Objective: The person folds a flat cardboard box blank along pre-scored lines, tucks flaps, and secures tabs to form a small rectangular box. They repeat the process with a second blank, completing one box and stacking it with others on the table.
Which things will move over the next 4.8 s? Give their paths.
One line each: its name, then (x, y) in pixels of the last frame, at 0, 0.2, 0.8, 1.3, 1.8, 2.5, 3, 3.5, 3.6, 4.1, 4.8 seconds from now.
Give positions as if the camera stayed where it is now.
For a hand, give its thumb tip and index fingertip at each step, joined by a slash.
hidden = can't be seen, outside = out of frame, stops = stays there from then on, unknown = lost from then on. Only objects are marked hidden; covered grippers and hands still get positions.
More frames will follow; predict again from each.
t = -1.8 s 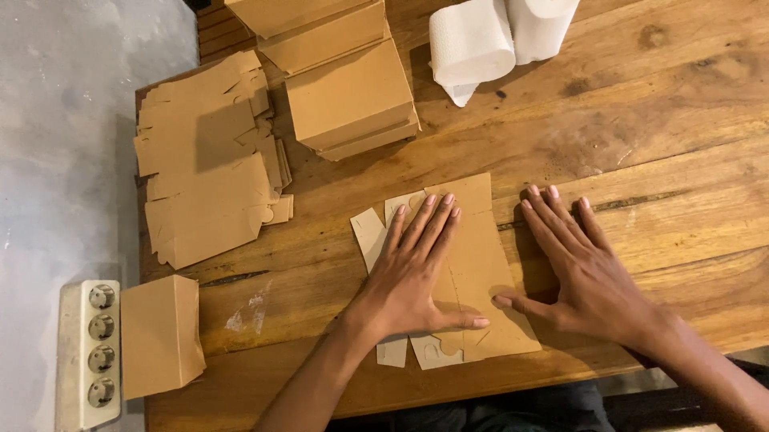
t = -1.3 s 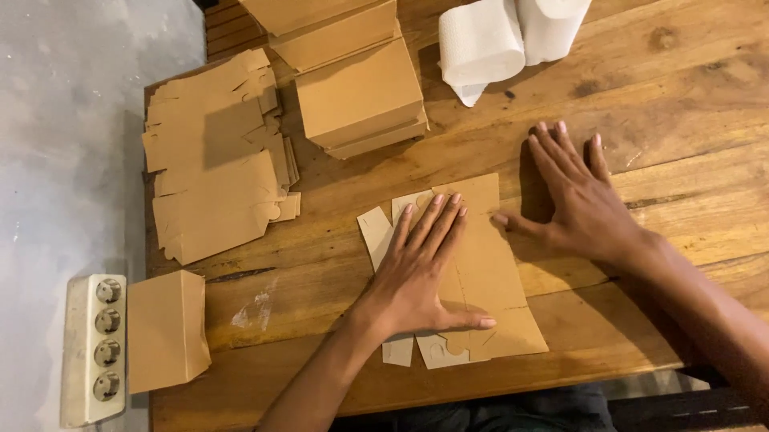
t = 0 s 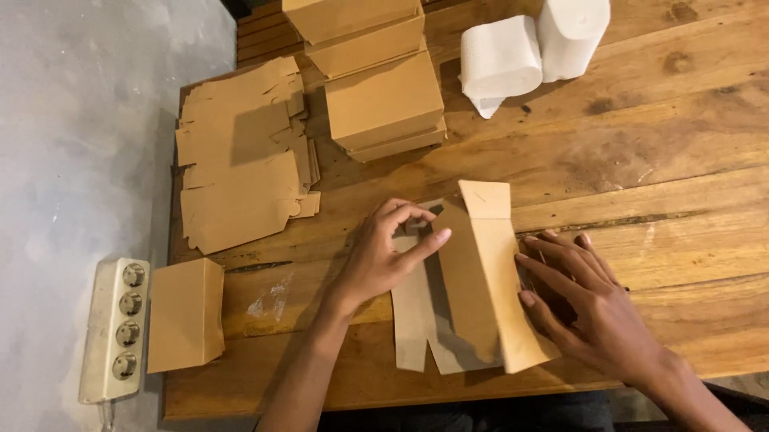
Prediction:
brown cardboard box blank with pale inside: (471, 282) (478, 293) (511, 291) (524, 284) (510, 283) (540, 276) (538, 280) (539, 269) (541, 267) (540, 257) (535, 260)
left hand: (444, 239)/(434, 226) (422, 239)/(465, 210) (534, 350)/(535, 282) (430, 265)/(390, 206) (402, 261)/(380, 217) (479, 270)/(477, 244) (466, 246)/(453, 206) (478, 265)/(455, 192) (484, 283)/(460, 196) (501, 306)/(481, 200) (488, 282)/(463, 194)
right hand: (524, 301)/(516, 256) (549, 291)/(519, 269) (707, 256)/(677, 238) (540, 307)/(513, 262) (486, 296)/(478, 238) (588, 235)/(568, 221) (503, 283)/(482, 225) (483, 272)/(466, 208) (493, 261)/(466, 210) (494, 261)/(471, 210) (505, 250)/(472, 213)

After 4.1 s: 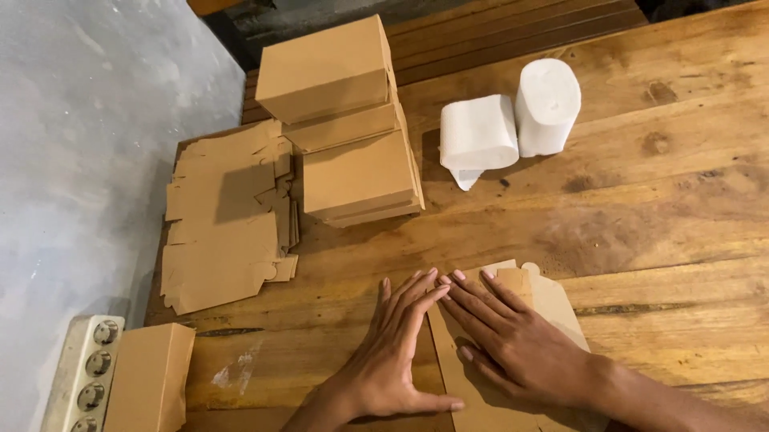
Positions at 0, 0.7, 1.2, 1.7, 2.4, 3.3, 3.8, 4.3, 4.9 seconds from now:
brown cardboard box blank with pale inside: (507, 354) (503, 355) (507, 356) (505, 358) (512, 374) (514, 378) (518, 376) (516, 371) (483, 367)
left hand: (464, 408)/(447, 286) (455, 373)/(431, 277) outside/(454, 297) (441, 337)/(399, 251) (463, 417)/(425, 281) (447, 343)/(401, 255) (520, 393)/(512, 322) outside/(550, 373) (461, 397)/(432, 347)
right hand: (461, 352)/(437, 296) (473, 339)/(440, 298) (468, 340)/(442, 298) (472, 338)/(437, 296) (471, 343)/(440, 299) (480, 335)/(455, 286) (561, 250)/(549, 260) (560, 227)/(569, 249) (551, 235)/(566, 262)

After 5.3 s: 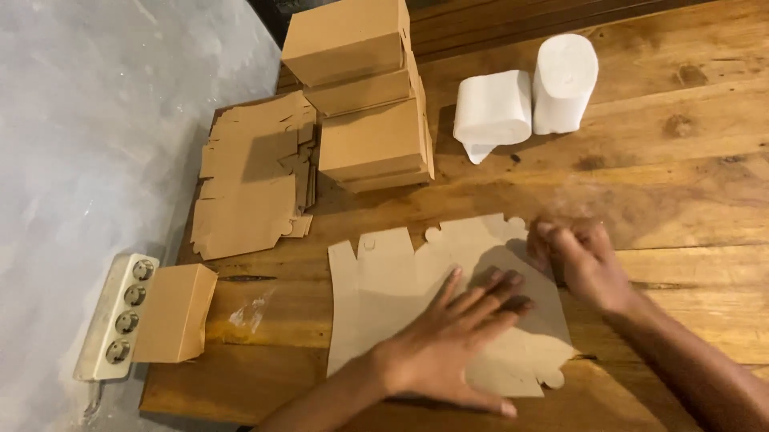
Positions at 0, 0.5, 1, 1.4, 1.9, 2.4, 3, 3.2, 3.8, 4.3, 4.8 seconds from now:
brown cardboard box blank with pale inside: (451, 306) (426, 267) (417, 261) (423, 261) (422, 264) (421, 264) (417, 263) (417, 268) (481, 333) (427, 295) (430, 256)
left hand: (513, 419)/(529, 301) (444, 282)/(446, 290) (451, 282)/(455, 283) (455, 282)/(461, 287) (457, 281)/(463, 287) (458, 283)/(465, 287) (464, 297)/(459, 294) (464, 310)/(459, 308) (518, 428)/(514, 417) (415, 341)/(417, 334) (427, 257)/(428, 243)
right hand: (544, 225)/(554, 264) (557, 245)/(519, 242) (492, 298)/(500, 300) (481, 289)/(483, 288) (490, 290)/(499, 298) (479, 290)/(499, 299) (476, 301)/(476, 284) (521, 252)/(498, 241) (522, 272)/(501, 262) (533, 263)/(524, 240) (467, 310)/(463, 291)

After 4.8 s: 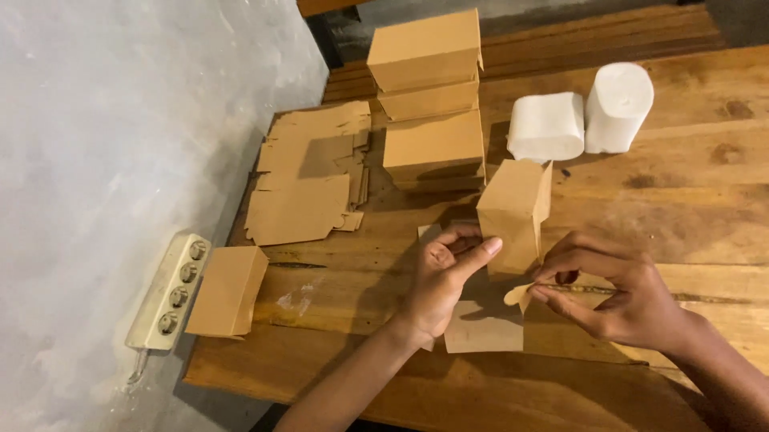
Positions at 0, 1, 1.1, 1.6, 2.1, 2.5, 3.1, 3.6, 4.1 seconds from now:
brown cardboard box blank with pale inside: (499, 246) (493, 243) (496, 244) (538, 289) (572, 266) (540, 244) (537, 259) (543, 256) (522, 254)
left hand: (496, 247)/(495, 236) (504, 285)/(503, 258) (503, 283)/(499, 262) (536, 364)/(533, 369) (499, 309)/(509, 320) (446, 220)/(461, 227) (439, 216)/(454, 221) (424, 221)/(448, 203) (480, 334)/(463, 318)
right hand: (534, 298)/(531, 280) (538, 287)/(546, 287) (556, 277)/(559, 279) (597, 219)/(574, 223) (669, 220)/(623, 198) (646, 267)/(596, 260) (609, 318)/(514, 277) (532, 331)/(515, 314) (524, 332)/(511, 310)

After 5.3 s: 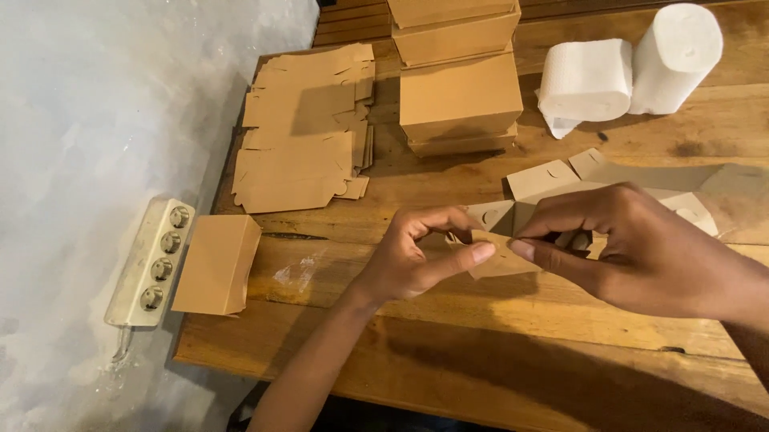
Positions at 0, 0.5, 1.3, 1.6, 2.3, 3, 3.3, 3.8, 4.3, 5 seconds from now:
brown cardboard box blank with pale inside: (553, 216) (553, 218) (547, 214) (540, 210) (541, 207) (540, 208) (540, 209) (542, 224) (544, 235) (537, 227)
left hand: (487, 253)/(487, 251) (496, 282)/(498, 253) (494, 285)/(503, 249) (493, 271)/(495, 240) (495, 272)/(501, 239) (485, 266)/(487, 254) (482, 263)/(477, 263) (489, 274)/(490, 269) (499, 270)/(499, 273) (498, 263)/(499, 265)
right hand: (515, 254)/(509, 267) (512, 257)/(512, 282) (515, 259)/(519, 266) (554, 221)/(531, 233) (585, 236)/(570, 229) (575, 210)/(561, 196) (568, 230)/(555, 217) (544, 262)/(547, 264) (532, 282)/(524, 268) (522, 280)/(530, 267)

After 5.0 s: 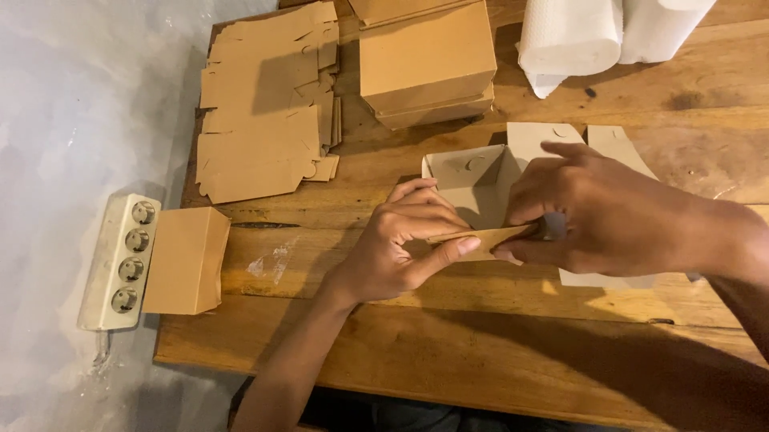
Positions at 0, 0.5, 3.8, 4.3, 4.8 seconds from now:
brown cardboard box blank with pale inside: (517, 204) (513, 199) (538, 228) (540, 220) (513, 231)
left hand: (474, 248)/(476, 249) (473, 253)/(486, 239) (474, 204)/(487, 176) (454, 147)/(449, 165) (448, 182)/(439, 186)

